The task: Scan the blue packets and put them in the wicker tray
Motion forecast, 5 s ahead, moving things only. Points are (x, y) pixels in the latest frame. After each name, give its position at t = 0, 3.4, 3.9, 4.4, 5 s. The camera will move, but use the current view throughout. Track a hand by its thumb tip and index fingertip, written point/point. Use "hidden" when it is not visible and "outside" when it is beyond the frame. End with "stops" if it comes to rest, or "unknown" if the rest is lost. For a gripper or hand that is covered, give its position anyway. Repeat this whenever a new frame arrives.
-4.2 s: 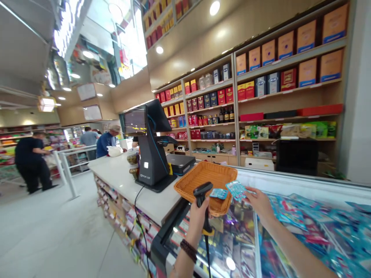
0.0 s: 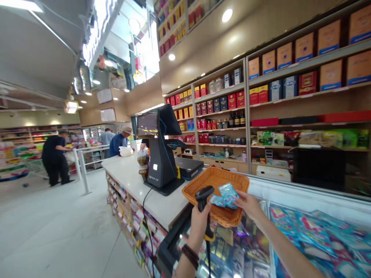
black and yellow barcode scanner: (203, 202) (234, 208) (196, 195) (228, 203) (307, 239)
small blue packet: (229, 193) (219, 196) hidden hidden hidden
left hand: (213, 200)/(207, 209) (246, 206)/(240, 215) (206, 190)/(200, 199) (242, 202)/(234, 210) (333, 244)/(316, 248)

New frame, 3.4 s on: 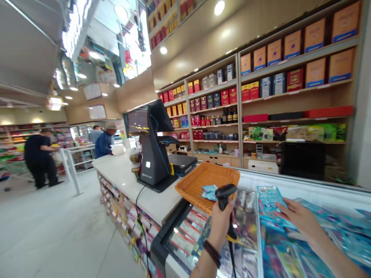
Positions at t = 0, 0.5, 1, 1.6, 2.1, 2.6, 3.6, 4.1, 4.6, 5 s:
black and yellow barcode scanner: (224, 201) (188, 191) (218, 197) (289, 225) (285, 227) (291, 233) (297, 240) (239, 202) (195, 192) (195, 195)
small blue packet: hidden hidden hidden (356, 248) (348, 239) (320, 217) hidden (279, 196) (234, 198) (212, 199)
left hand: (235, 198)/(230, 207) (197, 186)/(192, 194) (231, 195)/(224, 203) (309, 228)/(295, 233) (306, 230)/(294, 234) (315, 236)/(300, 241) (323, 246)/(307, 251) (253, 202)/(246, 208) (204, 188)/(199, 199) (204, 192)/(199, 202)

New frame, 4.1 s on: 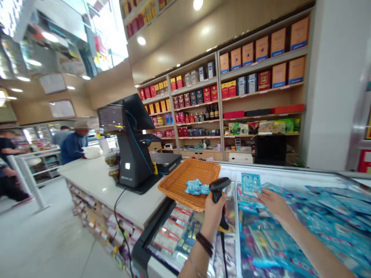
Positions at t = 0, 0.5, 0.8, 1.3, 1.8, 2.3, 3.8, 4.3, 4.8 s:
black and yellow barcode scanner: (218, 194) (176, 190) (177, 193) (212, 189) (261, 206) (269, 215) (252, 204) (184, 189) (168, 196)
small blue packet: (251, 184) (214, 190) (194, 194) (194, 194) (194, 194) (194, 194) (194, 194) hidden hidden
small blue packet: hidden hidden hidden hidden (290, 216) (295, 203) (283, 197) (217, 178) (194, 185)
left hand: (229, 192)/(224, 199) (185, 185)/(181, 196) (185, 188)/(182, 199) (224, 187)/(217, 194) (278, 206)/(268, 214) (289, 217)/(278, 223) (264, 203)/(257, 210) (193, 185)/(189, 195) (176, 190)/(173, 202)

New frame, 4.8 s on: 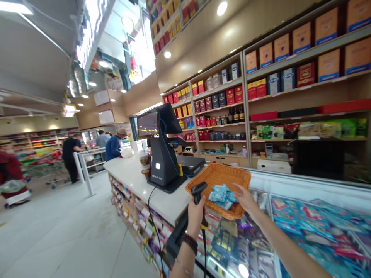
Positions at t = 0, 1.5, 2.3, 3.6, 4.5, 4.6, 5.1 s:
black and yellow barcode scanner: (198, 197) (315, 232) (320, 234) (204, 194) (254, 198) (273, 206) (312, 230)
small blue packet: hidden hidden (363, 228) (230, 186) (211, 186) stops
left hand: (206, 193)/(203, 204) (344, 237)/(330, 246) (350, 241)/(333, 253) (213, 190)/(209, 201) (270, 199)/(260, 207) (292, 208)/(281, 215) (340, 234)/(327, 244)

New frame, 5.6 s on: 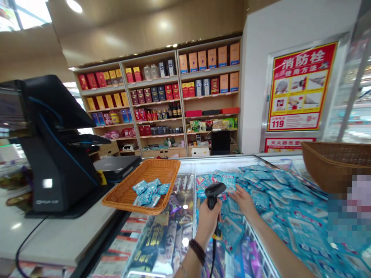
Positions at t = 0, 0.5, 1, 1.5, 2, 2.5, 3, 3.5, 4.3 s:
black and yellow barcode scanner: (213, 199) (214, 201) (213, 201) (157, 194) (104, 205) (131, 197) (185, 188) (200, 197) (205, 201)
small blue packet: (228, 182) (230, 182) (229, 181) (194, 173) (148, 185) hidden hidden hidden hidden
small blue packet: hidden hidden hidden hidden hidden hidden hidden (221, 197) (222, 182)
left hand: (224, 197)/(219, 205) (225, 199)/(219, 207) (225, 199)/(219, 207) (166, 188)/(164, 197) (116, 198)/(114, 211) (142, 191)/(138, 201) (196, 185)/(191, 193) (209, 193)/(205, 201) (215, 199)/(209, 206)
right hand: (232, 188)/(229, 181) (233, 188)/(231, 181) (232, 187)/(230, 179) (197, 178)/(198, 175) (148, 188)/(148, 181) (182, 177)/(181, 171) (235, 199)/(240, 192) (219, 197)/(221, 189) (222, 190)/(223, 188)

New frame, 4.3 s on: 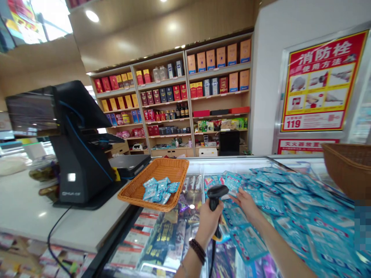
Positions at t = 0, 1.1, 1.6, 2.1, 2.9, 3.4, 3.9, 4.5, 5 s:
black and yellow barcode scanner: (216, 201) (209, 201) (149, 193) (121, 204) (195, 182) (222, 198) (223, 200) stops
small blue packet: (232, 183) (232, 186) (191, 174) (164, 182) stops
small blue packet: hidden hidden hidden hidden (234, 213) (237, 205) (241, 198) stops
left hand: (226, 199)/(219, 206) (219, 197)/(213, 204) (159, 187)/(156, 197) (132, 195)/(129, 208) (205, 178)/(199, 186) (233, 197)/(228, 205) (235, 199)/(229, 206) stops
right hand: (233, 191)/(234, 190) (232, 192)/(235, 191) (186, 180)/(192, 181) (167, 184)/(168, 183) (239, 223)/(232, 203) unknown

